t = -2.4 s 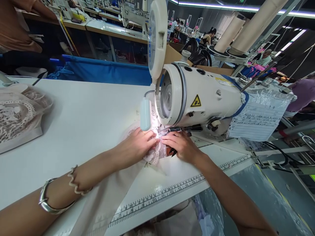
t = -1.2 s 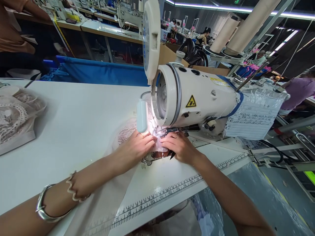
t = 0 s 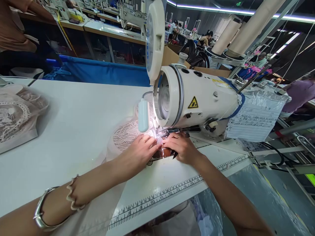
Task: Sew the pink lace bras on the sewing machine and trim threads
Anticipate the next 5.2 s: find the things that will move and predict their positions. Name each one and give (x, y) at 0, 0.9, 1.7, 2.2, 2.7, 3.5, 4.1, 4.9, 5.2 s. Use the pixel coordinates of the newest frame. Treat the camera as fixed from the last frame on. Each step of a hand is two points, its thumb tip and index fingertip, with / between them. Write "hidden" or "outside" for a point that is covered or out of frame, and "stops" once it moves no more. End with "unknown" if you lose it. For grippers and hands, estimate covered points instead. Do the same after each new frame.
pink lace bra: (132, 136) (124, 122) (128, 119) stops
pink lace bra: (18, 114) (18, 114) hidden hidden (27, 213) (147, 205) (158, 214) (148, 204) (147, 206)
pink lace bra: hidden hidden hidden (33, 202) (37, 166) (42, 128) (50, 119) stops
black thread snips: (175, 154) (173, 151) (187, 174) (195, 223) hidden (170, 192) (163, 185) (156, 178) (146, 176)
left hand: (146, 151)/(161, 146) (137, 132)/(139, 120) outside unknown
right hand: (170, 144)/(163, 149) (178, 145)/(164, 148) (187, 166)/(171, 168) (172, 192)/(153, 215) unknown

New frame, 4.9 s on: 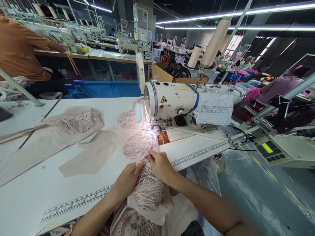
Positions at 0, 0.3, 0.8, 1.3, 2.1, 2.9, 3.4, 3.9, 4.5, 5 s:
pink lace bra: (144, 164) (143, 163) (149, 165) (148, 163) (160, 155) (161, 156) (160, 156) (161, 155) (161, 155) (157, 150)
black thread snips: (151, 157) (144, 157) (153, 159) (160, 163) (159, 133) (160, 138) (156, 143) (156, 143) (160, 140) (155, 138)
right hand: (145, 155)/(149, 163) (145, 156)/(143, 158) (149, 162)/(156, 167) (162, 161)/(159, 165) (156, 134)/(158, 137) (158, 137)/(158, 137) (156, 137)/(154, 137) (160, 141)/(153, 134) (161, 140)/(155, 137) (159, 135)/(154, 137)

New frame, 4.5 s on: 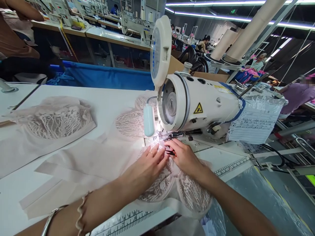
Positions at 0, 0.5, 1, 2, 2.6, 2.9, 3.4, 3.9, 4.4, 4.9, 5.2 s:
pink lace bra: (131, 121) (131, 121) (131, 121) (131, 121) (131, 121) (131, 121) (131, 121) (131, 121) (123, 114) (83, 98) (42, 96)
pink lace bra: (173, 178) (169, 172) (168, 174) (166, 162) (167, 160) (166, 159) (169, 159) (166, 154) (165, 149) stops
black thread snips: (170, 152) (164, 148) (177, 170) (172, 153) (173, 153) (175, 150) (180, 161) (174, 151) (186, 143) (164, 186) (121, 149)
left hand: (157, 167)/(166, 155) (151, 152)/(161, 154) (162, 168)/(162, 162) (164, 165)/(161, 155) (163, 165)/(161, 151) (163, 159)/(161, 150) (163, 161)/(161, 152) (161, 155)/(160, 147) (141, 125)/(143, 122) (49, 63)/(78, 71) outside/(4, 46)
right hand: (171, 153)/(164, 147) (169, 145)/(162, 147) (173, 164)/(177, 167) (176, 151)/(162, 143) (175, 147)/(163, 145) (175, 147)/(170, 144) (181, 150)/(168, 152) (177, 145)/(164, 145) (180, 141)/(178, 135) (151, 185)/(152, 196) (120, 136)/(116, 151)

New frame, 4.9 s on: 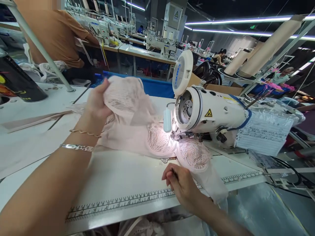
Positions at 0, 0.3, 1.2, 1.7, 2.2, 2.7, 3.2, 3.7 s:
pink lace bra: (125, 100) (107, 96) (130, 190) hidden hidden hidden hidden hidden
black thread snips: (175, 174) (143, 140) (161, 194) outside outside outside outside outside
left hand: (110, 76)/(123, 81) (74, 70)/(97, 68) unknown
right hand: (165, 171)/(164, 182) (143, 130)/(141, 140) (160, 155)/(152, 173) outside outside outside outside outside

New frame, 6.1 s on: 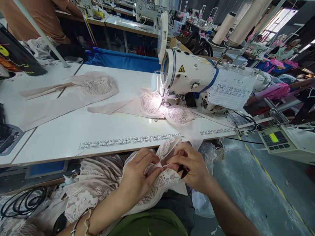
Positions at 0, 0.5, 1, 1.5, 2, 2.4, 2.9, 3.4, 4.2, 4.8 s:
pink lace bra: (160, 177) (166, 170) (165, 165) (174, 164) (182, 169) (184, 168) (184, 166) (185, 165) (185, 169) (184, 168)
black thread snips: (183, 170) (200, 159) (196, 154) (215, 149) (209, 151) (204, 157) (202, 154) (211, 149) (199, 154) (201, 154)
left hand: (160, 164)/(160, 166) (149, 157)/(148, 157) (146, 152)/(145, 154) (155, 155)/(155, 151) (181, 148)/(177, 158) (180, 147)/(176, 155) (179, 147)/(178, 154) (181, 149)/(175, 156) (181, 151)/(174, 158) (182, 152)/(175, 159)
right hand: (170, 162)/(167, 165) (188, 161)/(188, 163) (187, 149)/(190, 150) (198, 151)/(200, 155) (193, 150)/(195, 147) (191, 153)/(195, 152) (192, 147)/(189, 147) (196, 143)/(197, 147) (187, 155)/(189, 148) (187, 155)/(190, 149)

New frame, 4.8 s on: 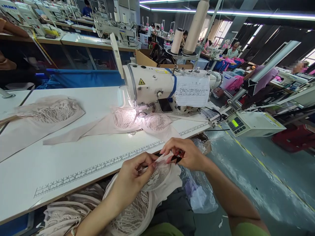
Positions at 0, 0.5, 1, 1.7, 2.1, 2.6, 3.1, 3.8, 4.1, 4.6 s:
pink lace bra: (161, 178) (162, 177) (163, 178) (161, 177) (161, 177) (160, 176) (159, 173) (156, 170) (149, 170) (151, 170)
black thread snips: (176, 158) (179, 148) (178, 150) (175, 152) (166, 154) (175, 142) (199, 151) (201, 147) (188, 149) (192, 144)
left hand: (157, 162)/(152, 172) (155, 162)/(150, 172) (161, 164)/(159, 157) (165, 157)/(165, 161) (165, 157)/(165, 162) (164, 156)/(162, 161) (144, 170)/(142, 176) (125, 174)/(122, 171) (124, 171)/(117, 171) (126, 169)/(118, 168)
right hand: (164, 163)/(166, 156) (166, 152)/(174, 152) (162, 158)/(168, 147) (164, 153)/(165, 152) (162, 155)/(164, 154) (170, 143)/(168, 147) (185, 147)/(185, 153) (187, 146)/(187, 148) (176, 150)/(178, 148) (179, 149)/(182, 150)

